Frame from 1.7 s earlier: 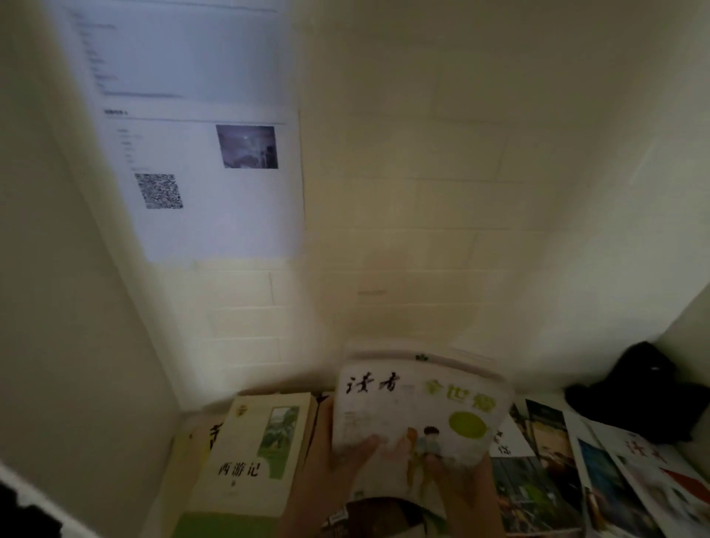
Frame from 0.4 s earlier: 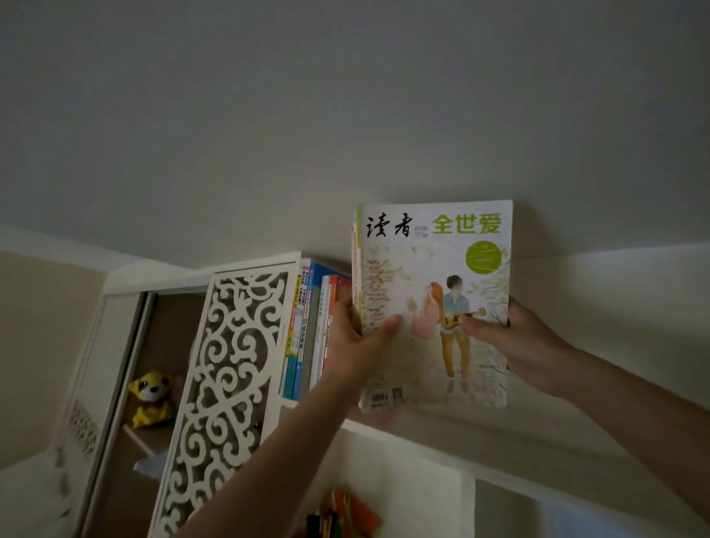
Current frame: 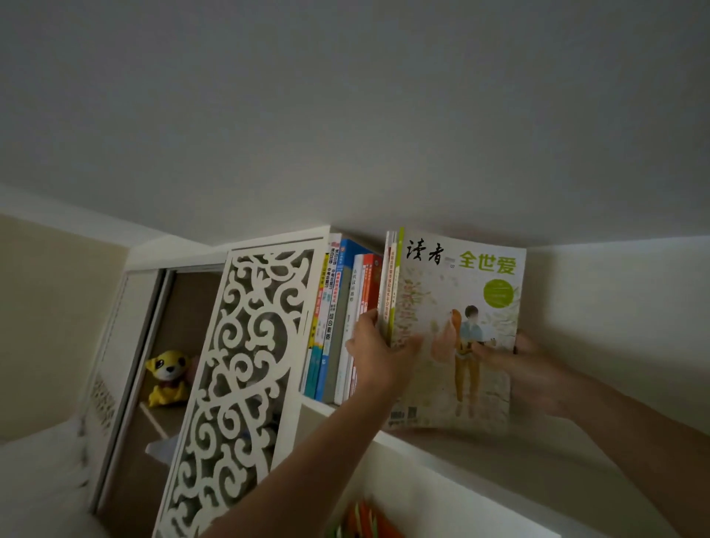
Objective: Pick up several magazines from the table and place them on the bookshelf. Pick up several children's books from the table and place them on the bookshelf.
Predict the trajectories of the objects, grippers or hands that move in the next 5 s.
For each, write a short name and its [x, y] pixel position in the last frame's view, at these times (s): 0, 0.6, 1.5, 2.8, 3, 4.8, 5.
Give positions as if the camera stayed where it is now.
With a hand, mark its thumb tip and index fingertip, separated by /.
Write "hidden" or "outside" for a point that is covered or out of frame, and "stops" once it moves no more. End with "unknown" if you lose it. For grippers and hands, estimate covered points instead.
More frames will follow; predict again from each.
stack of Reader magazines with couple on cover: [453, 331] [424, 345] [415, 341] hidden hidden hidden hidden
left hand: [421, 335]/[391, 313] [388, 377]/[371, 324] [369, 407]/[381, 344] unknown
right hand: [470, 350]/[466, 330] [434, 356]/[430, 328] [370, 382]/[407, 310] unknown

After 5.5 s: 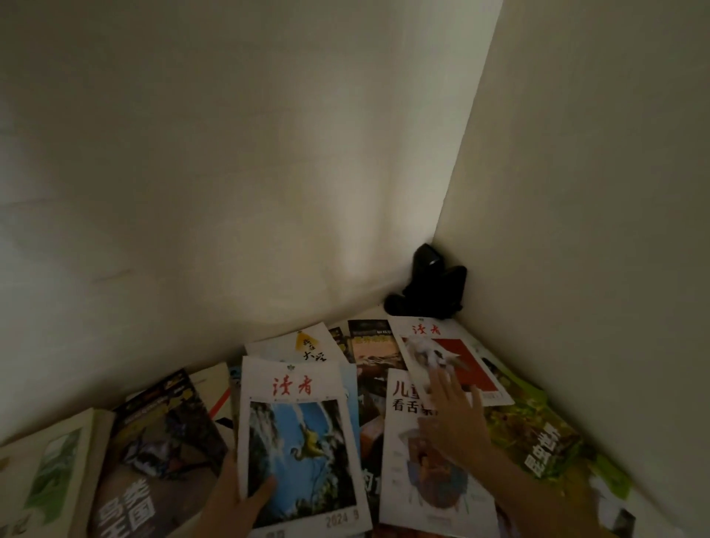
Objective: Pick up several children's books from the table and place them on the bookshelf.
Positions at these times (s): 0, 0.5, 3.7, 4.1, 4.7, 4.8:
Reader magazine with red cover picture: [447, 362] [314, 448] hidden hidden hidden hidden
left hand: [282, 478]/[252, 443] [264, 448]/[258, 459] unknown
right hand: [415, 412]/[434, 366] [296, 495]/[293, 452] unknown

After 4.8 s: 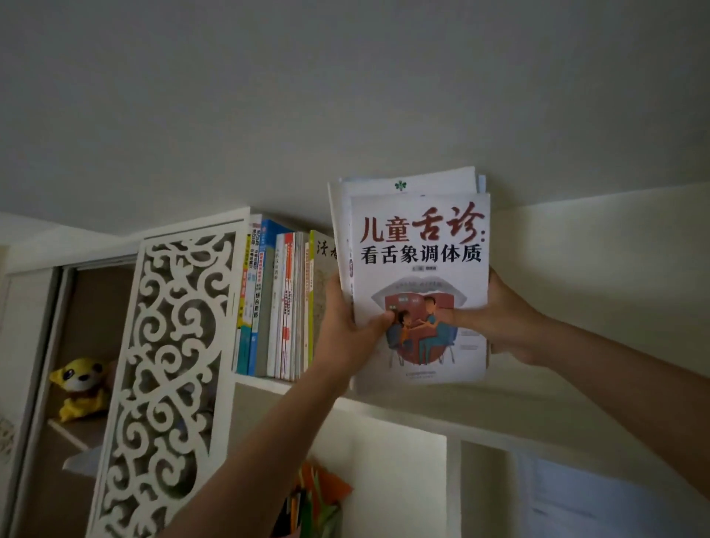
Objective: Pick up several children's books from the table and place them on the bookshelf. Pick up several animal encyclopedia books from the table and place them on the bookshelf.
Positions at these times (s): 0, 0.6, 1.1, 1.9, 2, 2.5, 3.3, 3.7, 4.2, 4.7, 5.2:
white children's tongue diagnosis book: [419, 291] [392, 321] [362, 316] [356, 312] [358, 315] hidden hidden hidden hidden hidden hidden
left hand: [393, 311]/[359, 266] [360, 345]/[340, 295] [346, 362]/[329, 309] [325, 371]/[330, 312] [336, 380]/[338, 329] outside unknown
right hand: [432, 313]/[448, 265] [412, 357]/[413, 307] [375, 352]/[396, 319] [324, 369]/[352, 304] [340, 374]/[346, 340] outside unknown

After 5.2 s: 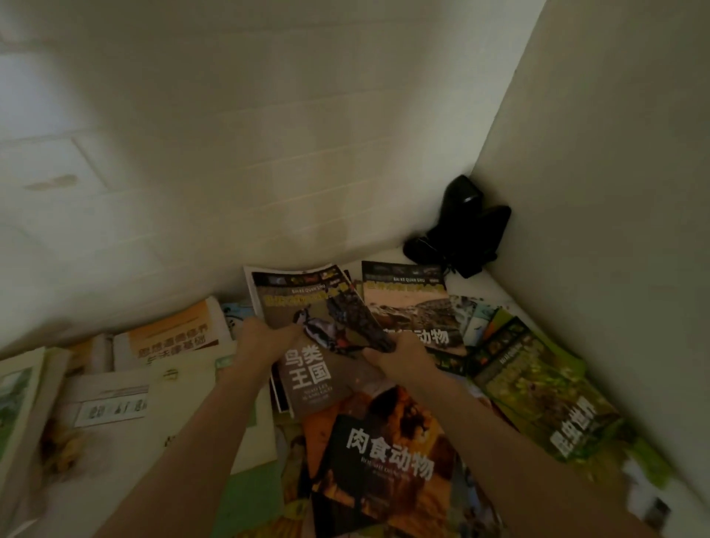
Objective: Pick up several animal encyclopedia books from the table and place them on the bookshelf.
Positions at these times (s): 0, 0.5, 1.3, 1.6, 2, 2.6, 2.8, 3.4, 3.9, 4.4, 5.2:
bird encyclopedia with woodpecker cover: [322, 338] [252, 397] [262, 410] stops
carnivore encyclopedia with lion cover: [394, 455] [403, 426] [399, 420] [482, 406] [494, 432] [459, 451] [412, 384] [416, 379] [419, 375] hidden hidden
green insect encyclopedia: [541, 390] [541, 390] [541, 390] [541, 390] [560, 394] [578, 378] [485, 431] [490, 430] [481, 435] [469, 482] hidden
reptile encyclopedia with crocodile cover: [410, 311] [410, 311] [410, 311] [410, 311] [410, 311] [410, 311] [410, 311] [410, 311] [431, 304] [486, 368] [231, 404]
left hand: [304, 320]/[279, 323] [250, 351]/[232, 325] [380, 410]/[355, 381] [457, 418]/[444, 386] [469, 445]/[462, 422] [438, 482]/[439, 440] [463, 418]/[456, 422] [474, 439]/[464, 417] [416, 318]/[385, 303] [444, 368]/[443, 348] [203, 371]/[183, 336]
right hand: [362, 347]/[368, 348] [301, 443]/[316, 438] [453, 488]/[456, 459] [582, 465]/[586, 443] [617, 436]/[618, 449] [635, 436]/[654, 446] [507, 479]/[542, 475] [526, 442]/[521, 425] [521, 423]/[525, 409] [566, 393]/[521, 403] [263, 390]/[292, 372]

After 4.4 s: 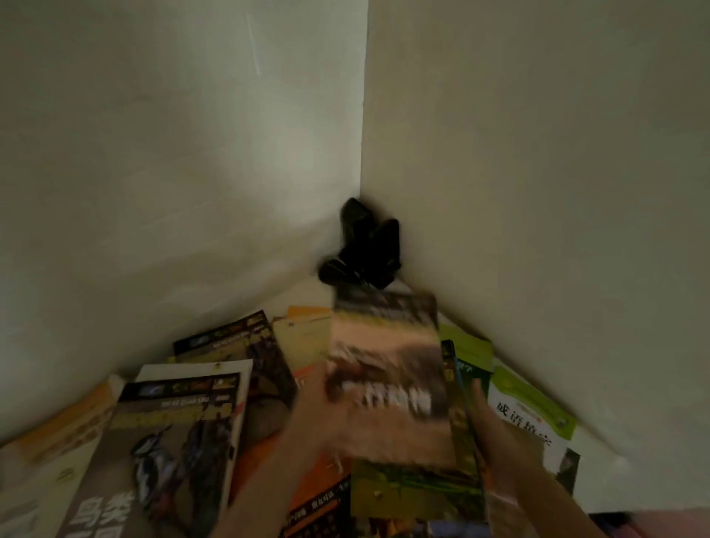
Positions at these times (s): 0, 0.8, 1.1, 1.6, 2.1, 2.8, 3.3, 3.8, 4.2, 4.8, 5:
white magazine with yellow triangle and calligraphy: hidden hidden hidden [4, 301] [13, 387] [215, 279] [241, 303] hidden hidden hidden hidden
reptile encyclopedia with crocodile cover: [388, 377] [136, 489] [156, 487] [48, 458] outside [230, 386] [247, 372] [84, 354] hidden hidden hidden
left hand: [355, 387]/[352, 368] [99, 464]/[76, 429] [126, 476]/[117, 448] outside outside [194, 370]/[151, 329] [218, 396]/[199, 359] outside unknown
right hand: [464, 380]/[438, 398] [172, 463]/[206, 433] [183, 480]/[227, 462] [81, 481]/[128, 398] [94, 494]/[129, 405] [257, 364]/[275, 314] [264, 389]/[283, 335] [125, 361]/[140, 294] unknown

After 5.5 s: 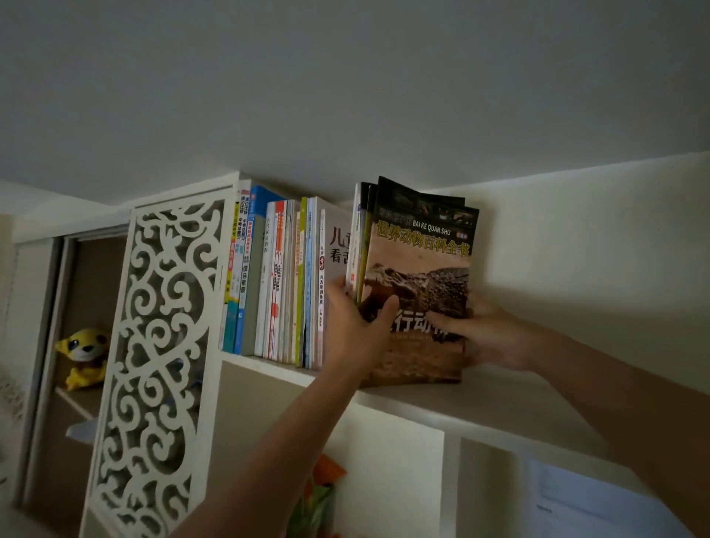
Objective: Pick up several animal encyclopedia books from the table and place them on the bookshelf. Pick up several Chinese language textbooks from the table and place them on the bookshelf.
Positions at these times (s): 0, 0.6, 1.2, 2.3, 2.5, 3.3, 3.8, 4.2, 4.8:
reptile encyclopedia with crocodile cover: [419, 288] [394, 290] [382, 293] [384, 297] [384, 296] [405, 380] hidden hidden hidden
left hand: [391, 295]/[357, 279] [362, 343]/[340, 292] [356, 339]/[349, 287] [361, 279]/[343, 232] [365, 308]/[347, 244] outside unknown
right hand: [426, 316]/[429, 297] [395, 315]/[403, 283] [332, 285]/[368, 245] [372, 298]/[399, 272] [374, 352]/[397, 310] outside unknown

